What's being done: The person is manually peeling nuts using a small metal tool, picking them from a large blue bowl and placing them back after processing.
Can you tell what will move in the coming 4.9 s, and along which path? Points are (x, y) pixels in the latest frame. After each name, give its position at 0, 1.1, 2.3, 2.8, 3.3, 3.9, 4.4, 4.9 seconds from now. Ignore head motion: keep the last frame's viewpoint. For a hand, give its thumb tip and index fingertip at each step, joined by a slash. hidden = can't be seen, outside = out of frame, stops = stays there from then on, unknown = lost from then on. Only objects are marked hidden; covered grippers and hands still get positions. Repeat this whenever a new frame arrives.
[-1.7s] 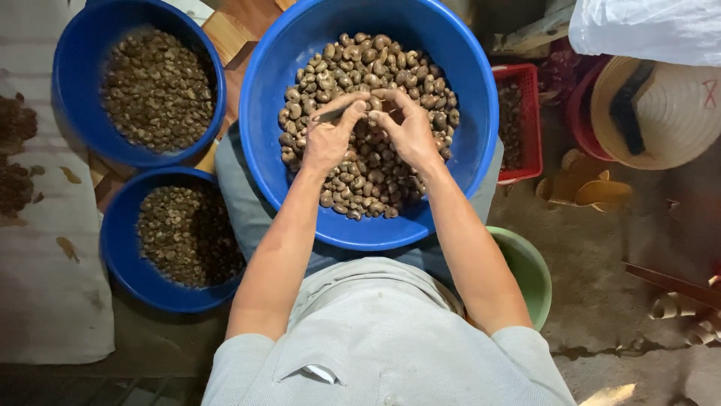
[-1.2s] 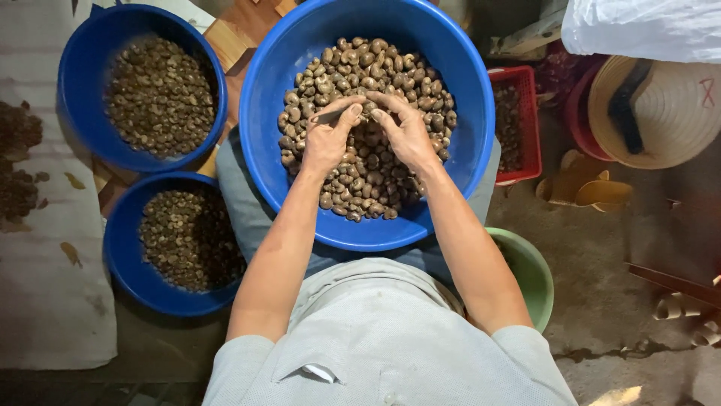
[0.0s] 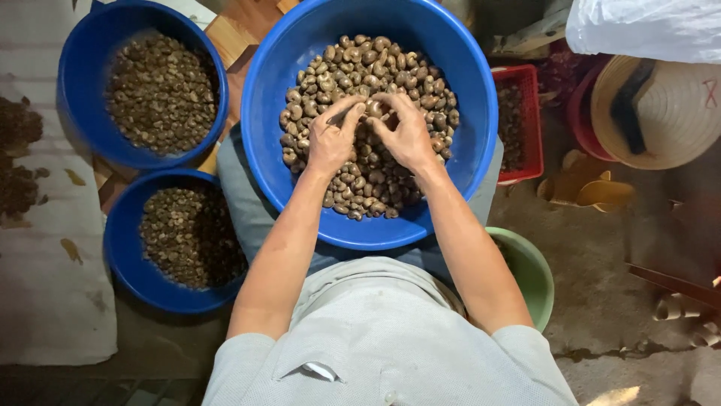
right hand: (373, 118)/(374, 95) (514, 192)/(528, 176) (375, 115)/(365, 109) (376, 114)/(371, 93) (375, 116)/(369, 97) (374, 118)/(367, 97) (372, 119)/(369, 93) (371, 119)/(364, 98)

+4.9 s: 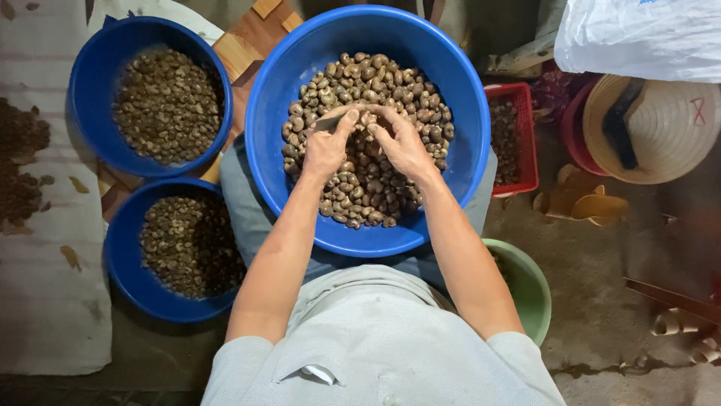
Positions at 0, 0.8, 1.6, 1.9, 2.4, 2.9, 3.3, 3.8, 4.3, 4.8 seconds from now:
small metal peeling blade: (329, 124) (330, 127) (334, 130) (337, 129) (354, 124) (360, 126) (355, 125) (353, 124) (343, 127) (345, 130)
left hand: (357, 111)/(362, 108) (358, 114)/(362, 108) (365, 121)/(369, 115) (365, 117)/(368, 110) (372, 119)/(372, 109) (374, 122)/(373, 112) (368, 121)/(367, 111) (370, 121)/(372, 109) (376, 121)/(382, 115) (378, 126)/(384, 119)
right hand: (373, 128)/(367, 108) (377, 126)/(372, 109) (378, 123)/(368, 115) (383, 122)/(376, 112) (524, 219)/(516, 216) (500, 178)/(503, 163) (379, 172)/(378, 144) (382, 157)/(383, 141) (396, 126)/(391, 114) (384, 139)/(388, 117)

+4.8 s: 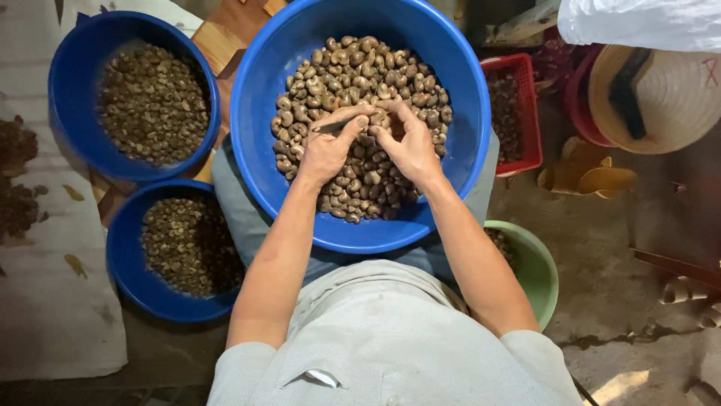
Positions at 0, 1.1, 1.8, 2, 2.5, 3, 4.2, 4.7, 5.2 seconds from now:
small metal peeling blade: (332, 126) (329, 127) (332, 128) (330, 128) (332, 128) (328, 126) (352, 126) (338, 125) (339, 123)
left hand: (368, 120)/(373, 112) (364, 116)/(373, 108) (368, 119)/(374, 109) (371, 119)/(376, 110) (370, 120)/(375, 109) (363, 120)/(373, 110) (371, 121)/(370, 110) (353, 116)/(351, 105) (355, 109)/(356, 101)
right hand: (375, 132)/(379, 108) (383, 128)/(379, 102) (381, 124)/(372, 106) (381, 121)/(375, 105) (378, 127)/(379, 104) (383, 125)/(380, 100) (516, 255)/(531, 247) (407, 150)/(400, 130) (366, 137)/(378, 133)

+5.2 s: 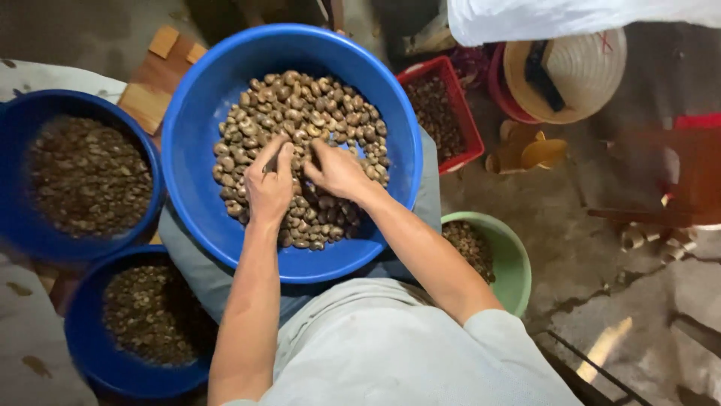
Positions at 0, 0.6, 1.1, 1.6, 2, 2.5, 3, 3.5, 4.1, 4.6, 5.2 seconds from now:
small metal peeling blade: (272, 161) (252, 165) (262, 164) (260, 166) (256, 163) (257, 165) (253, 164) (273, 160) (288, 156) (281, 155) (259, 159)
brown cashew nut: hidden (293, 145) (295, 145) (296, 143) (295, 143) (295, 146) (299, 147) (422, 135) hidden hidden hidden
right hand: (306, 166)/(318, 160) (298, 151)/(298, 137) (299, 151)/(298, 135) (298, 151)/(297, 137) (296, 151)/(296, 140) (299, 150)/(298, 138) (307, 141)/(301, 131) (423, 138)/(426, 126) (470, 238)/(487, 236) (333, 166)/(326, 162) (303, 147)/(303, 136)

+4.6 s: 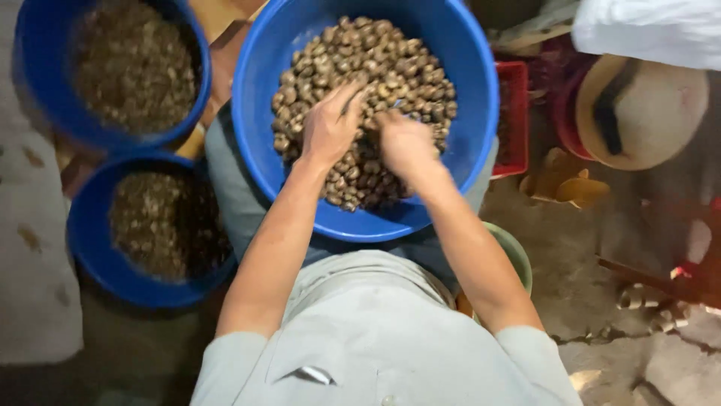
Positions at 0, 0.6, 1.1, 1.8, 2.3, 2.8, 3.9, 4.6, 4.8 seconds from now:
small metal peeling blade: (348, 104) (329, 100) (327, 103) (327, 108) (328, 103) (325, 102) (331, 107) (330, 107) (326, 104)
brown cashew nut: hidden (366, 90) (372, 90) (369, 98) (379, 87) (381, 88) (372, 93) stops
left hand: (361, 99)/(361, 84) (358, 83)/(362, 75) (368, 93)/(376, 89) (364, 96)/(369, 87) (369, 94)/(376, 84) (356, 88)/(362, 79) (362, 93)/(369, 80) (366, 96)/(370, 84) (364, 91)/(366, 81)
right hand: (389, 132)/(384, 126) (368, 102)/(369, 92) (369, 100)/(373, 77) (365, 107)/(367, 82) (380, 98)/(383, 73) (380, 97)/(389, 78) (373, 101)/(374, 75) (377, 99)/(375, 73) (373, 101)/(370, 77)

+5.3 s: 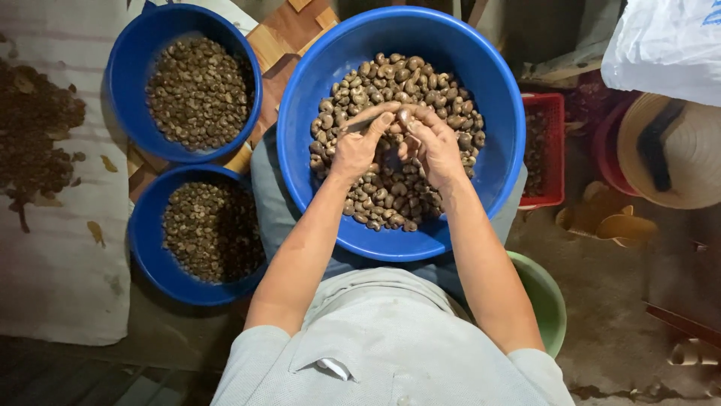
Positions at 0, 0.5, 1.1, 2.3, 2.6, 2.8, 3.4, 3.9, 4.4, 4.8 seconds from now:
small metal peeling blade: (359, 125) (370, 122) (376, 123) (361, 122) stops
brown cashew nut: (404, 116) (507, 143) hidden hidden hidden hidden hidden hidden hidden hidden
right hand: (412, 122)/(407, 105) (493, 146)/(507, 135) (551, 260)/(559, 257) (408, 117)/(410, 109) (407, 119)/(406, 101) (411, 115)/(404, 99) (404, 119)/(404, 102) (414, 111)/(407, 103) (407, 116)/(405, 99) (411, 112)/(404, 107)

